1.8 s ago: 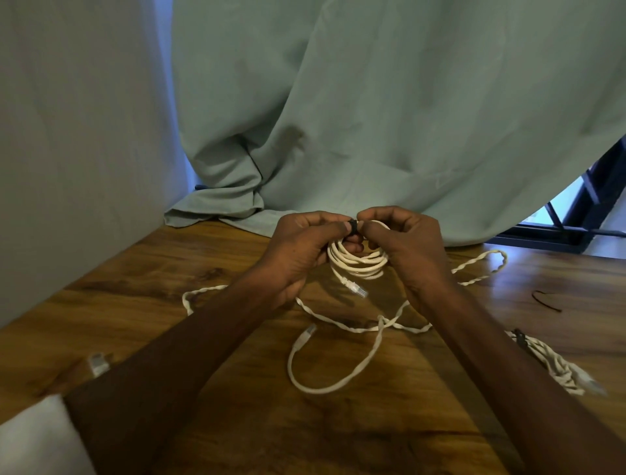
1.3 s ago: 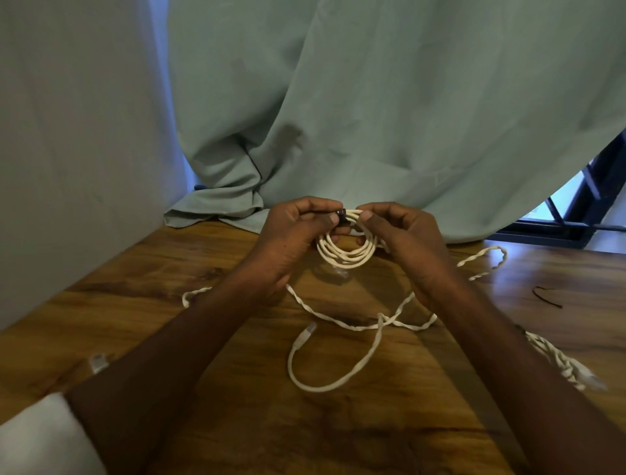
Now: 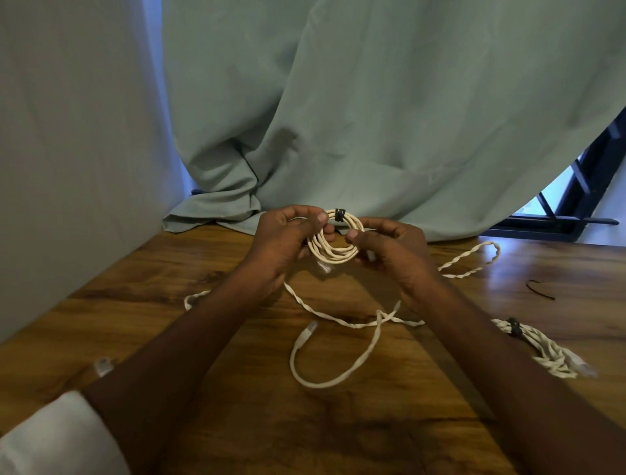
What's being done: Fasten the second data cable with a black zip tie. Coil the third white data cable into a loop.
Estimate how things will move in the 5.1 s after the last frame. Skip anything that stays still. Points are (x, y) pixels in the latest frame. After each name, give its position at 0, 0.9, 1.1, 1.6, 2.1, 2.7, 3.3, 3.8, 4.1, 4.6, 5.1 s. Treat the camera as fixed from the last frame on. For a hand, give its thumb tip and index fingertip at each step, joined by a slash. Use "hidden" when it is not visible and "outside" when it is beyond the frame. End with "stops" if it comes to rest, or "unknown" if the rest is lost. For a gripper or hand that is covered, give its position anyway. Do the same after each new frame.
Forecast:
white data cable coil with black tie: (335, 237) (542, 432) (493, 369) stops
twisted white data cable: (372, 323) (372, 323) (372, 323) (372, 323) (301, 286) (320, 244) (325, 252) (336, 204) (329, 212) (322, 217) (279, 250)
left hand: (324, 220)/(324, 218) (443, 318)/(433, 317) (421, 306)/(419, 316) (332, 287)/(328, 282) (244, 269)/(245, 269) (261, 180)/(270, 204) (312, 210)/(312, 249) (265, 171)/(256, 182) (231, 173)/(213, 179) (280, 180)/(277, 199) (239, 170)/(253, 175)
right hand: (354, 234)/(355, 225) (487, 342)/(497, 348) (488, 327)/(502, 342) (429, 308)/(416, 302) (337, 284)/(303, 282) (328, 237)/(315, 233) (328, 227)/(324, 224) (338, 233)/(344, 213) (395, 229)/(397, 218) (325, 230)/(321, 205) (268, 261)/(270, 276)

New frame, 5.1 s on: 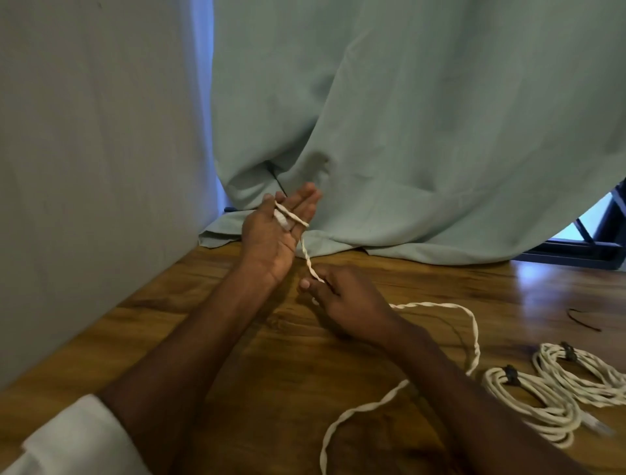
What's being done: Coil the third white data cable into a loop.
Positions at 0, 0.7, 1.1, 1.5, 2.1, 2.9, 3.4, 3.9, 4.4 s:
twisted white data cable: (313, 269) (358, 261) (361, 230) (345, 225) (308, 219) (345, 262) (346, 256) (343, 226) (269, 235)
left hand: (277, 192)/(291, 197) (331, 224)/(333, 259) (321, 217)/(324, 232) (327, 224)/(330, 234) (297, 225)/(305, 231) (311, 242)/(303, 261) (294, 267)/(282, 281) (303, 229)/(294, 249) (260, 230)/(264, 244)
right hand: (303, 279)/(304, 294) (362, 228)/(360, 233) (381, 220)/(368, 218) (342, 245)/(350, 225) (352, 248)/(358, 243) (333, 272)/(329, 269) (371, 238)/(354, 227) (375, 250)/(361, 227) (303, 351)/(273, 320)

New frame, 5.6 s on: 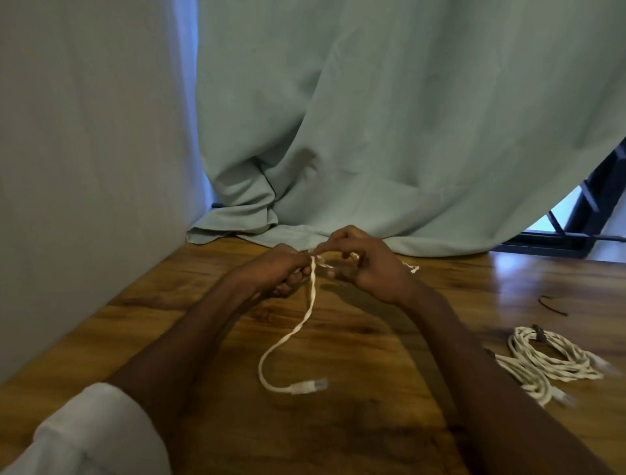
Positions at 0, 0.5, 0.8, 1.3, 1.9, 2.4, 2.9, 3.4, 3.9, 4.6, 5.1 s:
twisted white data cable: (315, 274) (317, 258) (328, 252) (319, 252) (319, 247) (291, 232) (315, 245) (323, 258) (306, 235) (316, 253) (322, 248)
left hand: (313, 260)/(307, 274) (317, 248)/(305, 268) (319, 237)/(320, 254) (310, 231)/(318, 243) (305, 222)/(298, 235) (268, 191)/(283, 190) (312, 215)/(315, 258) (321, 219)/(326, 260) (285, 201)/(285, 219) (311, 217)/(313, 257) (316, 216)/(315, 235)
right hand: (327, 276)/(313, 252) (356, 240)/(355, 249) (349, 244)/(353, 251) (325, 238)/(316, 246) (329, 241)/(327, 244) (289, 276)/(298, 290) (317, 237)/(325, 233) (327, 220)/(333, 229) (330, 241)/(325, 254) (309, 238)/(313, 239) (338, 215)/(323, 228)

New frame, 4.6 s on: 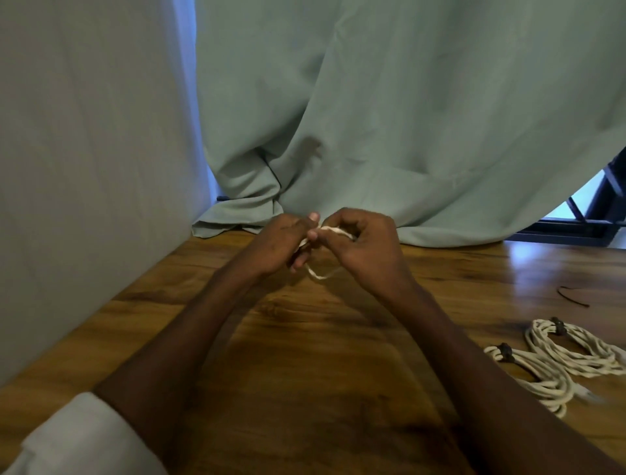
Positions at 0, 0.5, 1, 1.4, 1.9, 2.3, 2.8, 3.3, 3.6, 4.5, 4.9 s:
twisted white data cable: (321, 245) (328, 240) (327, 248) (327, 246) (324, 245) (316, 228) (287, 206) (312, 253) (327, 266) (316, 233) (323, 237)
left hand: (316, 207)/(318, 249) (321, 207)/(320, 227) (328, 210)/(324, 236) (328, 205)/(326, 228) (328, 207)/(321, 238) (301, 193)/(307, 214) (263, 176)/(267, 188) (317, 207)/(312, 247) (340, 226)/(312, 261) (312, 199)/(306, 227) (326, 207)/(316, 237)
right hand: (314, 230)/(318, 231) (344, 205)/(329, 219) (333, 235)/(328, 232) (335, 229)/(327, 238) (355, 209)/(346, 224) (351, 218)/(346, 243) (312, 270)/(320, 279) (305, 251)/(303, 249) (343, 211)/(359, 215) (329, 223)/(322, 218) (333, 224)/(326, 221)

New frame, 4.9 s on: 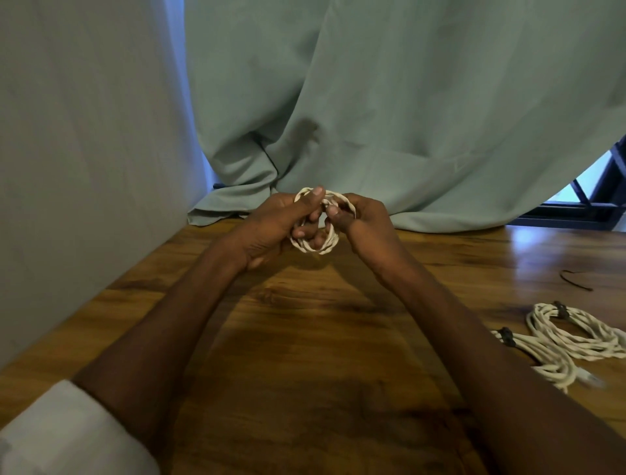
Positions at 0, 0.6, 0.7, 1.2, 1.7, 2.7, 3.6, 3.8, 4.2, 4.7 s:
twisted white data cable: (319, 222) (311, 227) (307, 219) (280, 207) (319, 244) (313, 227) (319, 226) (331, 237) (335, 240) (378, 241)
left hand: (321, 191)/(312, 222) (309, 184)/(299, 220) (298, 180)/(291, 208) (267, 169)/(279, 202) (325, 191)/(318, 241) (311, 182)/(313, 215) (317, 197)/(333, 215) (323, 204)/(343, 224) (335, 201)/(334, 228) (371, 202)/(371, 235)
right hand: (330, 208)/(322, 205) (348, 198)/(338, 211) (341, 205)/(334, 225) (285, 261)/(282, 259) (332, 198)/(325, 208) (325, 205)/(317, 192) (340, 201)/(328, 203) (344, 205)/(332, 211) (347, 207)/(334, 211) (421, 176)/(408, 175)

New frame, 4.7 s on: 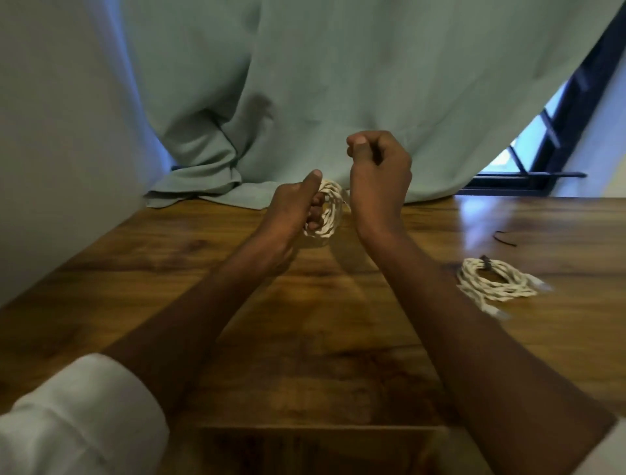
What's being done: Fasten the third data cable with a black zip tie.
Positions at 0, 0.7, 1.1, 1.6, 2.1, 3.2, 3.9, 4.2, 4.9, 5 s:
twisted white data cable: (328, 209) (425, 227) (384, 195) (262, 202) (284, 200) (305, 202) (305, 205) (306, 202) (277, 202) (279, 203)
black zip tie: (502, 239) (459, 206) (431, 185) (293, 202) (281, 206) hidden hidden hidden (267, 185) (271, 186)
left hand: (319, 172)/(319, 202) (417, 196)/(422, 225) (363, 165)/(372, 194) (246, 174)/(258, 199) (274, 173)/(286, 205) (295, 184)/(308, 207) (286, 181)/(300, 201) (290, 184)/(296, 192) (265, 180)/(265, 183) (268, 180)/(267, 183)
right hand: (362, 144)/(350, 143) (493, 240)/(508, 244) (436, 184)/(433, 183) (296, 199)/(289, 201) (287, 209)/(284, 212) (301, 213)/(296, 209) (297, 216)/(295, 212) (297, 213)/(293, 210) (286, 202)/(287, 185) (289, 198)/(289, 186)

